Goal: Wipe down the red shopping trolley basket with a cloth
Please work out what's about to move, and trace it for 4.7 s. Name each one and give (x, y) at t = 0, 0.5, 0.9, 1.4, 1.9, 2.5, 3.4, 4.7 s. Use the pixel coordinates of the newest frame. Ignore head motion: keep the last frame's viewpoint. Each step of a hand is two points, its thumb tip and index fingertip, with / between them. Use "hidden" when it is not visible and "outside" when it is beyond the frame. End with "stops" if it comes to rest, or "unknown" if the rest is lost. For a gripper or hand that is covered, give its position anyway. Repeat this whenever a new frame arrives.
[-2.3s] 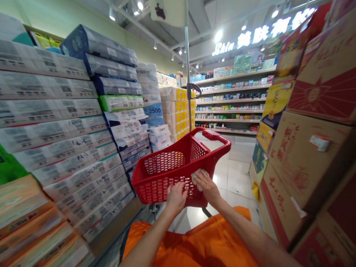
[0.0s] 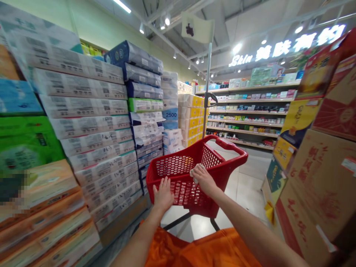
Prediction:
red shopping trolley: (194, 176) (196, 178) (200, 177) (205, 171) (205, 167) (203, 166) (200, 167) (205, 166)
white cloth: (196, 173) (188, 177) (196, 176) (191, 181) (204, 184) (207, 183) (188, 184) (209, 203)
left hand: (171, 192)/(170, 179) (169, 197)/(165, 181) (165, 205)/(159, 186) (184, 208)/(183, 189) (186, 193)/(189, 180) (188, 197)/(190, 181) (178, 198)/(181, 182) (191, 211)/(197, 195)
right hand: (199, 176)/(192, 172) (194, 181)/(185, 177) (203, 179)/(194, 173) (198, 187)/(189, 180) (207, 192)/(200, 188) (211, 192)/(203, 181) (193, 194)/(186, 184) (212, 208)/(205, 202)

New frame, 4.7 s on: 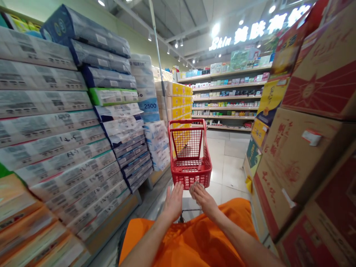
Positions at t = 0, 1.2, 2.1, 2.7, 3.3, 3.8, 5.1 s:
red shopping trolley: (190, 155) (190, 155) (190, 155) (190, 155) (190, 156) (192, 161) (174, 169)
white cloth: (194, 189) (197, 186) (174, 179) (179, 184) (207, 168) (208, 181) (219, 169)
left hand: (178, 200)/(182, 184) (180, 198)/(184, 181) (168, 197)/(168, 179) (166, 189)/(169, 174) (181, 184)/(184, 172) (191, 182)/(194, 173) (168, 178)/(171, 162)
right hand: (197, 194)/(191, 189) (203, 187)/(194, 182) (182, 185)/(171, 182) (179, 187)/(173, 185) (212, 172)/(205, 166) (214, 184)/(206, 176) (222, 175)/(213, 166)

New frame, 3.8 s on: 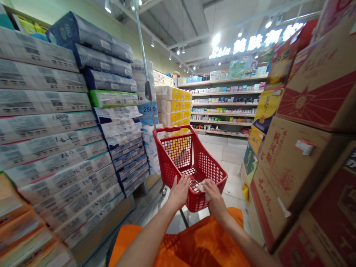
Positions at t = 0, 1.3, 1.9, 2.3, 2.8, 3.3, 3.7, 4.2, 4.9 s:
red shopping trolley: (189, 166) (170, 173) (165, 173) (166, 174) (168, 176) (169, 177) (173, 178) (177, 180) (175, 177)
white cloth: (204, 187) (215, 175) (198, 171) (199, 172) (184, 174) (161, 172) (142, 171) (165, 174) (147, 168)
left hand: (186, 188)/(190, 178) (163, 183)/(167, 167) (159, 188)/(163, 169) (160, 188)/(164, 170) (149, 188)/(152, 170) (136, 188)/(139, 169) (119, 180)/(120, 163) (125, 181)/(125, 166) (129, 182)/(131, 164)
right hand: (210, 190)/(203, 182) (218, 182)/(210, 172) (203, 179)/(198, 169) (203, 178)/(197, 169) (192, 181)/(184, 170) (170, 181)/(161, 170) (150, 179)/(141, 167) (172, 182)/(162, 171) (155, 177)/(146, 166)

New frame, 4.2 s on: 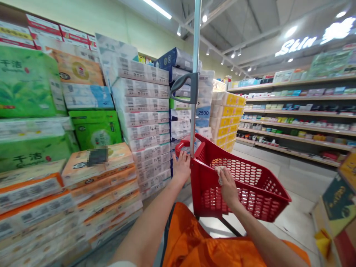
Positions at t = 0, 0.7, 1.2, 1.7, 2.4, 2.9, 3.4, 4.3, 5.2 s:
white cloth: (220, 172) (205, 162) (215, 165) (236, 175) (270, 185) (254, 182) (220, 169) (204, 161) (197, 144)
left hand: (190, 166)/(189, 155) (192, 168)/(194, 154) (204, 174)/(208, 161) (208, 178)/(211, 165) (210, 179)/(212, 164) (211, 179)/(213, 165) (207, 177)/(211, 163) (194, 168)/(195, 155) (190, 167)/(192, 154)
right hand: (225, 182)/(218, 168) (211, 172)/(205, 160) (222, 176)/(214, 165) (241, 186)/(232, 173) (276, 196)/(267, 182) (263, 192)/(254, 179) (224, 178)/(219, 166) (210, 169)/(204, 158) (198, 151)/(192, 145)

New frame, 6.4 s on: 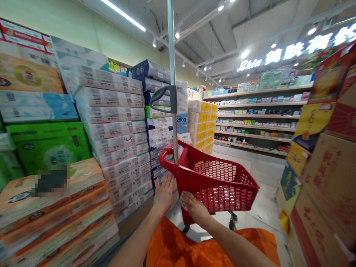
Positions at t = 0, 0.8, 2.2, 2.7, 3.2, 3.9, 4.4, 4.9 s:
white cloth: (185, 198) (197, 185) (233, 198) (249, 187) (256, 187) (219, 178) (213, 176) (204, 174)
left hand: (170, 192)/(174, 177) (185, 198)/(189, 183) (222, 205)/(226, 190) (225, 204)/(229, 190) (225, 203)/(229, 188) (199, 185)/(201, 172) (194, 184)/(195, 170) (187, 180)/(188, 167)
right hand: (187, 201)/(180, 196) (201, 193)/(194, 187) (239, 205)/(230, 196) (256, 201)/(248, 190) (264, 200)/(256, 188) (227, 185)/(221, 177) (220, 182)/(214, 175) (209, 180)/(203, 171)

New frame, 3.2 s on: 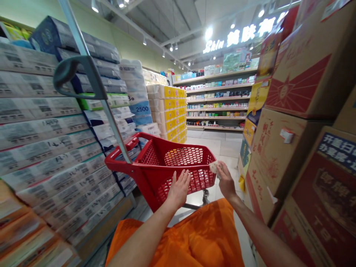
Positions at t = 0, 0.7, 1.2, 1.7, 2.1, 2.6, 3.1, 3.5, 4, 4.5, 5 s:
red shopping trolley: (166, 170) (165, 171) (164, 174) (163, 175) (161, 175) (161, 175) (162, 173) (159, 175) (153, 180) stops
white cloth: (215, 167) (182, 167) (176, 167) (166, 167) (152, 167) (173, 167) (192, 166) (182, 167) (106, 127) (114, 148) (130, 190)
left hand: (186, 191)/(190, 175) (159, 181)/(162, 166) (152, 181)/(154, 166) (143, 180)/(145, 164) (141, 180)/(144, 164) (151, 181)/(153, 166) (157, 181)/(159, 166) (150, 182)/(153, 166) (111, 181)/(112, 162) (111, 179)/(111, 161) (112, 200)/(115, 181)
right hand: (221, 177)/(215, 168) (189, 172)/(183, 166) (183, 171)/(177, 165) (172, 171)/(164, 165) (160, 172)/(152, 165) (183, 172)/(174, 165) (201, 171)/(193, 164) (190, 170)/(181, 164) (111, 142)/(102, 139) (117, 155)/(106, 152) (131, 197)/(125, 194)

